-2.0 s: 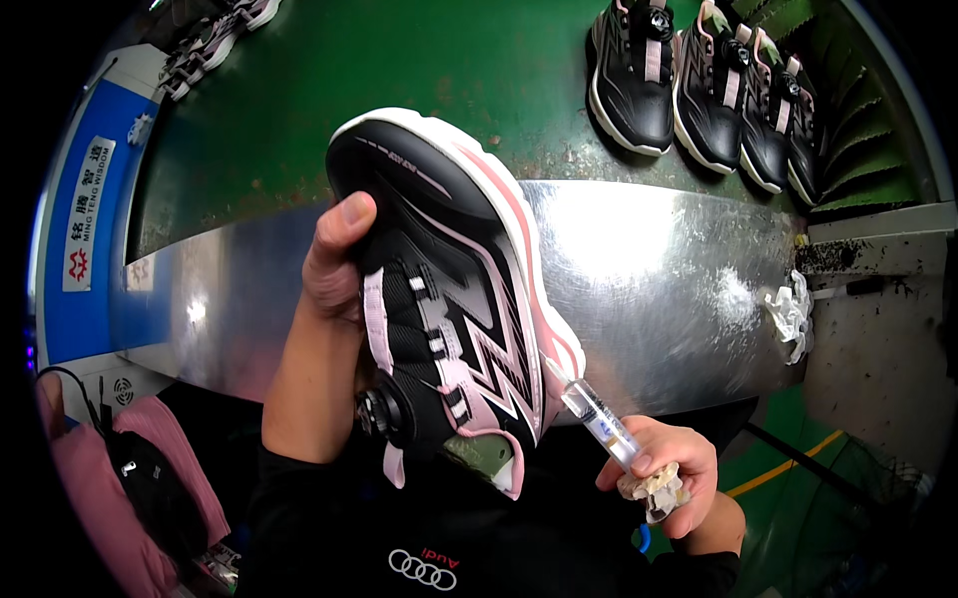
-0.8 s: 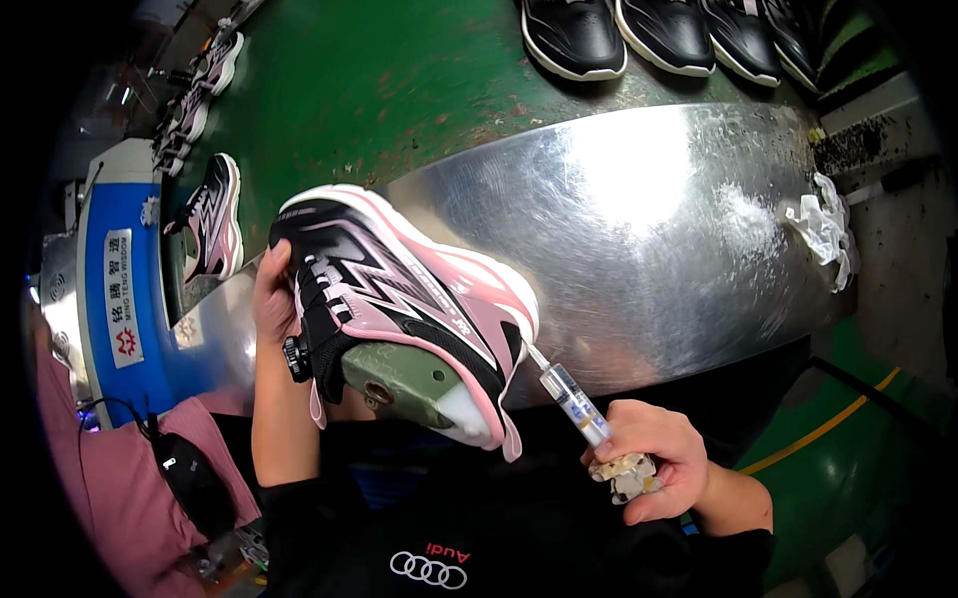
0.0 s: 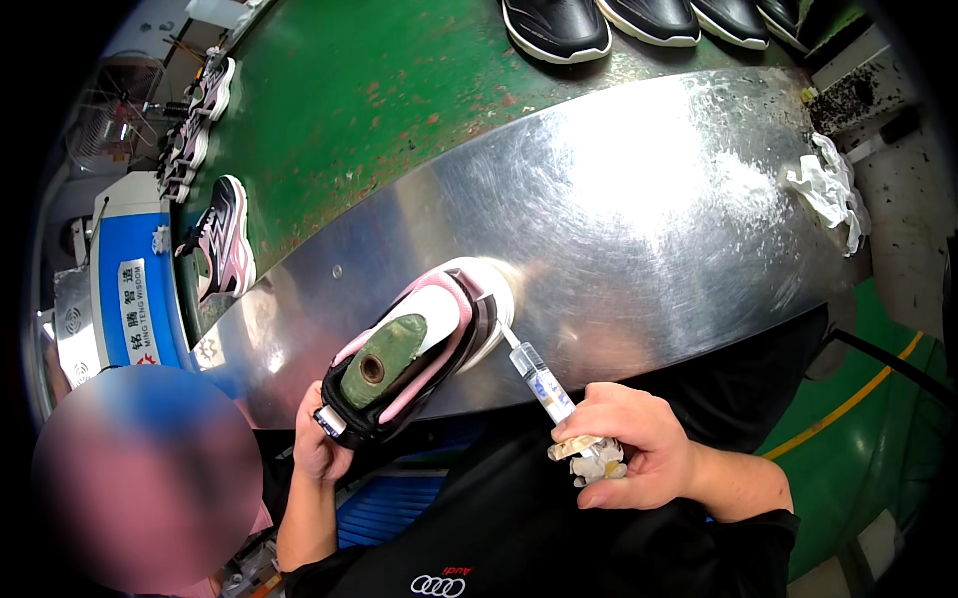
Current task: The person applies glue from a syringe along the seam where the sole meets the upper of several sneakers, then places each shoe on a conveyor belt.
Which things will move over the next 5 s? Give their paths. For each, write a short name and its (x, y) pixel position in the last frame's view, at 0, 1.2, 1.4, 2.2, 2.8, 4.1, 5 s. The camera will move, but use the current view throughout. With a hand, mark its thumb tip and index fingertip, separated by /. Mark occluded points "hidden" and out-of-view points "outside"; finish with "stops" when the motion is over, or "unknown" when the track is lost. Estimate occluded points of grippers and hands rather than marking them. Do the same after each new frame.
glue syringe with tape-wrapped grip: (551, 395) (636, 542) (674, 555) (705, 510) (684, 495) (722, 203) (705, 209)
black and pink sneaker: (416, 351) (465, 367) (485, 356) (524, 323) (517, 305) (440, 113) (496, 5)
left hand: (329, 409)/(336, 388) (518, 483)/(557, 415) (553, 465)/(591, 405) (609, 403)/(634, 374) (608, 405)/(655, 357) (427, 214)/(454, 166) (223, 271)/(234, 274)
right hand: (571, 502)/(556, 436) outside outside (642, 575)/(660, 559) (626, 525)/(638, 526) (679, 289)/(704, 240) (666, 294)/(696, 248)

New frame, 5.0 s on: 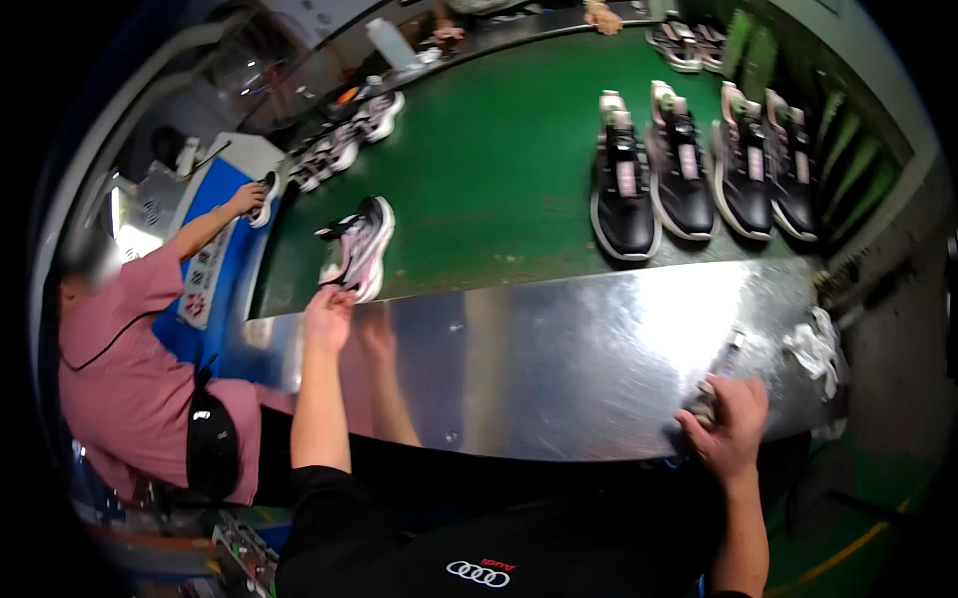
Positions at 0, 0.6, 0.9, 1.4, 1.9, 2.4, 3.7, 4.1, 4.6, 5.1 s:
glue syringe with tape-wrapped grip: (724, 363) (719, 373) (738, 380) (737, 423) (727, 416) (649, 411) (605, 401) (619, 409) (619, 441) (617, 480)
black and pink sneaker: (358, 251) (440, 337) (516, 344) (505, 336) (524, 369) (550, 386) (531, 384) (517, 372) (513, 357) (515, 355)
left hand: (336, 279)/(345, 286) (406, 379)/(418, 403) (446, 356)/(461, 367) (479, 250)/(490, 247) (480, 305)/(511, 265) (504, 381)/(514, 301) (490, 374)/(495, 295) (467, 341)/(487, 270) (459, 299)/(501, 260) (446, 273)/(491, 257)
right hand: (685, 418)/(713, 389) (680, 424)/(706, 394) (694, 433)/(726, 396) (692, 470)/(725, 428) (721, 508)/(728, 422) (790, 507)/(676, 438) (698, 513)/(628, 430) (684, 512)/(636, 438) (661, 532)/(628, 468) (648, 566)/(624, 508)

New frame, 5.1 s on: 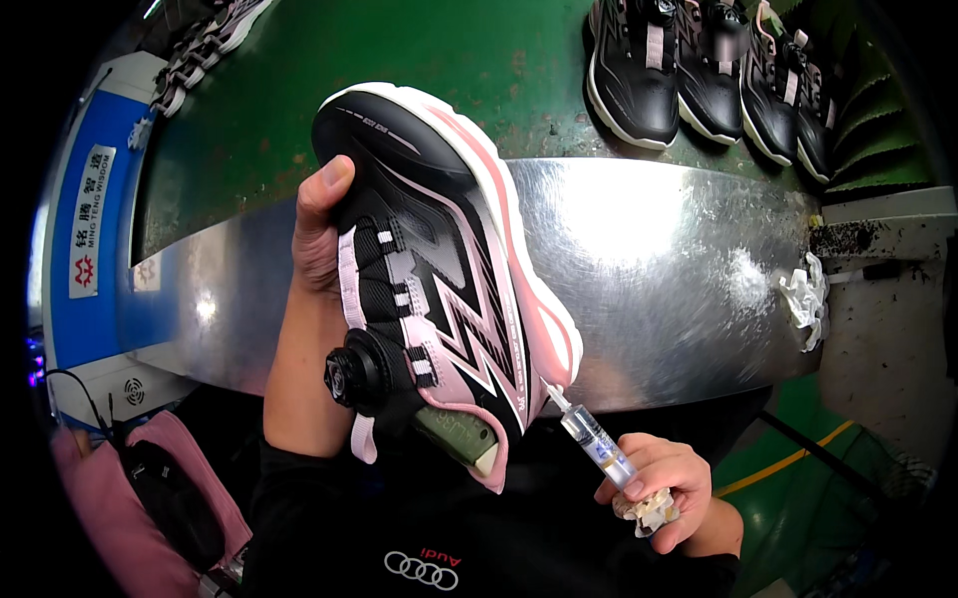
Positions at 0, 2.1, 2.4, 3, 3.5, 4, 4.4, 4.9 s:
glue syringe with tape-wrapped grip: (605, 453) (592, 509) (642, 553) (691, 545) (673, 518) (667, 504) (747, 465) (721, 293)
black and pink sneaker: (442, 277) (476, 365) (502, 362) (553, 343) (571, 327) (581, 310) (566, 321) (497, 241)
left hand: (320, 158)/(398, 122) (435, 496)/(495, 424) (522, 483)/(567, 435) (605, 441)/(633, 411) (628, 431)/(659, 400) (649, 423)/(687, 384) (581, 451)/(621, 411) (455, 366)/(483, 277)
right hand: (655, 559)/(619, 493) outside/(592, 548) outside outside/(664, 596) (615, 557)/(636, 550) (621, 526)/(634, 525) (653, 509)/(699, 496) (668, 351)/(703, 309)

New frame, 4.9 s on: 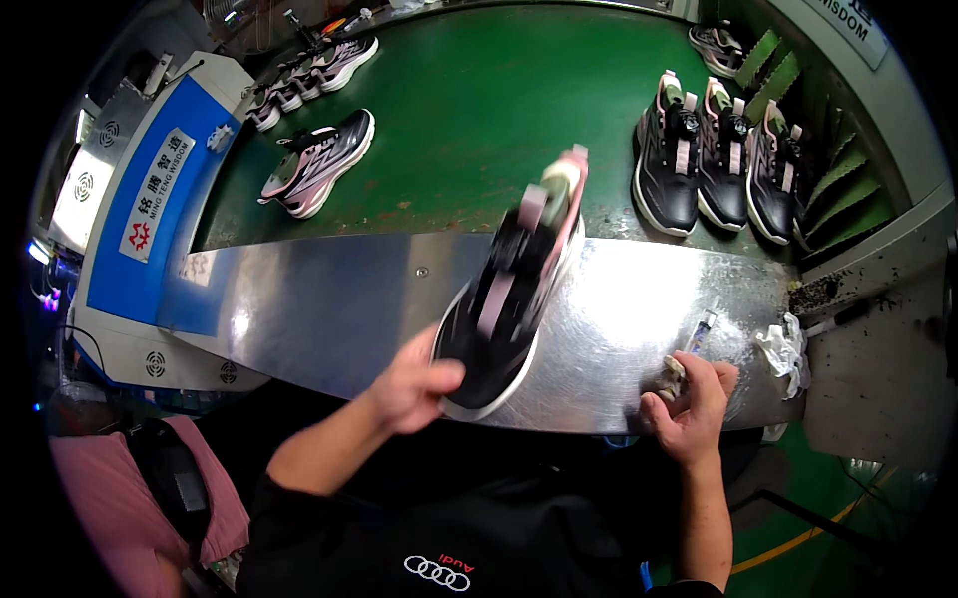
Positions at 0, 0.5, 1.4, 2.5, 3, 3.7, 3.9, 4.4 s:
glue syringe with tape-wrapped grip: (693, 345) (695, 346) (704, 346) (708, 392) (694, 389) (589, 372) (574, 367) (587, 361)
black and pink sneaker: (512, 292) (605, 145) stops
black and pink sneaker: (320, 164) (320, 164) (328, 181) (467, 298) (502, 316) (501, 354) (500, 362) (498, 351)
left hand: (467, 366)/(498, 316) (361, 205)/(375, 210) (292, 173)/(299, 197) (443, 199)/(443, 202) (462, 261)/(494, 207) (483, 372)/(493, 262) (479, 382)/(496, 271) (476, 366)/(489, 257)
right hand: (647, 398)/(677, 359) (651, 397)/(679, 359) (662, 388)/(695, 347) (677, 438)/(702, 392) (712, 523)/(703, 407) (759, 511)/(635, 399) (742, 501)/(622, 389) (738, 500)/(632, 391)

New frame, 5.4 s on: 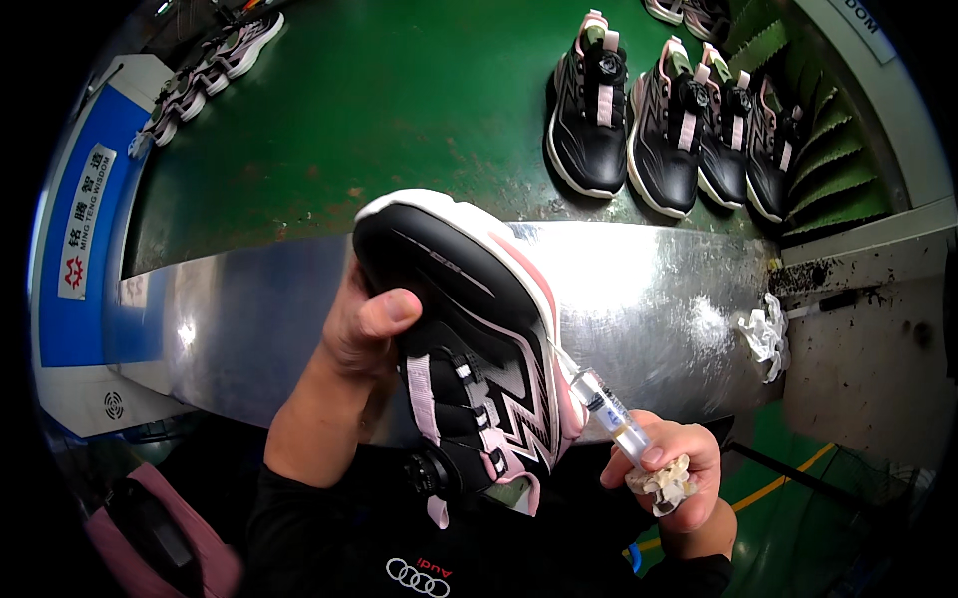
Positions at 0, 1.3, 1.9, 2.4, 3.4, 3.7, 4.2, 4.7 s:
glue syringe with tape-wrapped grip: (620, 426) (605, 474) (584, 448) (575, 451) (642, 548) (677, 563) (675, 551) (657, 533)
black and pink sneaker: (472, 347) (465, 343) (409, 374) (442, 396) (526, 408) (553, 400) (575, 399) (590, 382)
left hand: (414, 308)/(455, 215) (384, 209)/(433, 204) (306, 314)/(318, 282) (338, 445)/(345, 407) (521, 515)/(567, 473) (567, 496)/(603, 464) (608, 470)/(631, 443) (631, 458)/(658, 433)
right hand: (693, 533)/(637, 461) (649, 558)/(616, 508) (602, 541)/(592, 486) (581, 542)/(579, 489) outside/(645, 592) outside outside/(647, 587) (611, 563)/(629, 556)

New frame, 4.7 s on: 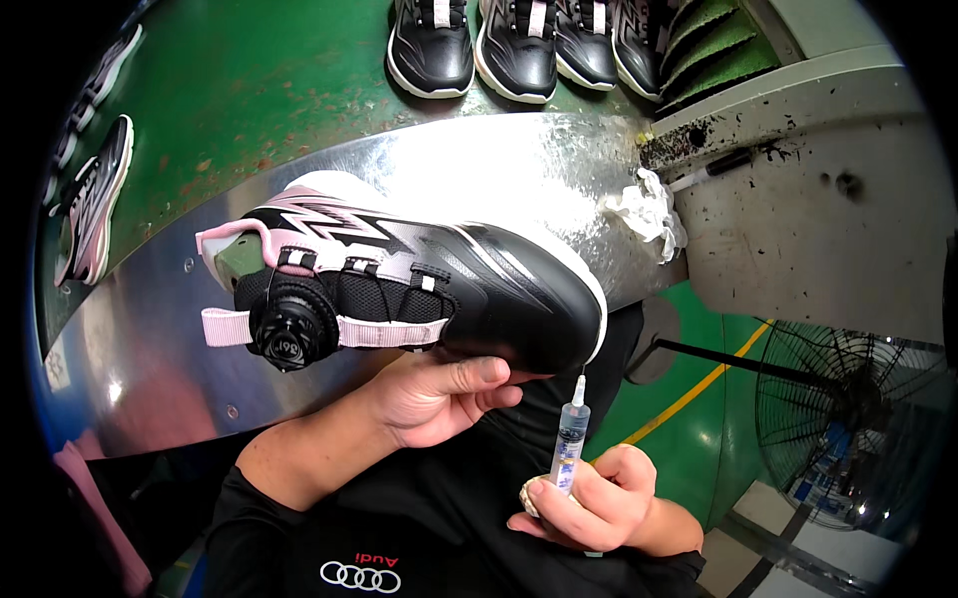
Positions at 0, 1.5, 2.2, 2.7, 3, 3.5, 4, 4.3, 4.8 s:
glue syringe with tape-wrapped grip: (566, 454) (536, 224) (530, 239) (537, 237) (533, 231) (587, 266) (583, 285) (546, 267) (535, 377)
black and pink sneaker: (412, 289) (370, 26) (393, 32) stops
black and pink sneaker: (93, 202) (93, 202) (108, 192) (109, 178) (173, 260) (237, 261) (242, 242) (293, 267) (283, 337)
left hand: (494, 370)/(522, 335) (339, 70)/(346, 74) (70, 262)/(86, 264) (75, 211)/(79, 229) (120, 339)/(138, 357) (148, 199)/(159, 187) (192, 149)/(218, 133) (172, 222)/(262, 155) (294, 347)/(261, 197)
right hand: (524, 498)/(535, 488) (501, 299)/(521, 249) (501, 306)/(520, 256) (501, 302)/(518, 256) (495, 299)/(516, 254) (547, 318)/(572, 258) (544, 365)/(564, 301) (551, 380)/(546, 275) (786, 496)/(615, 437)

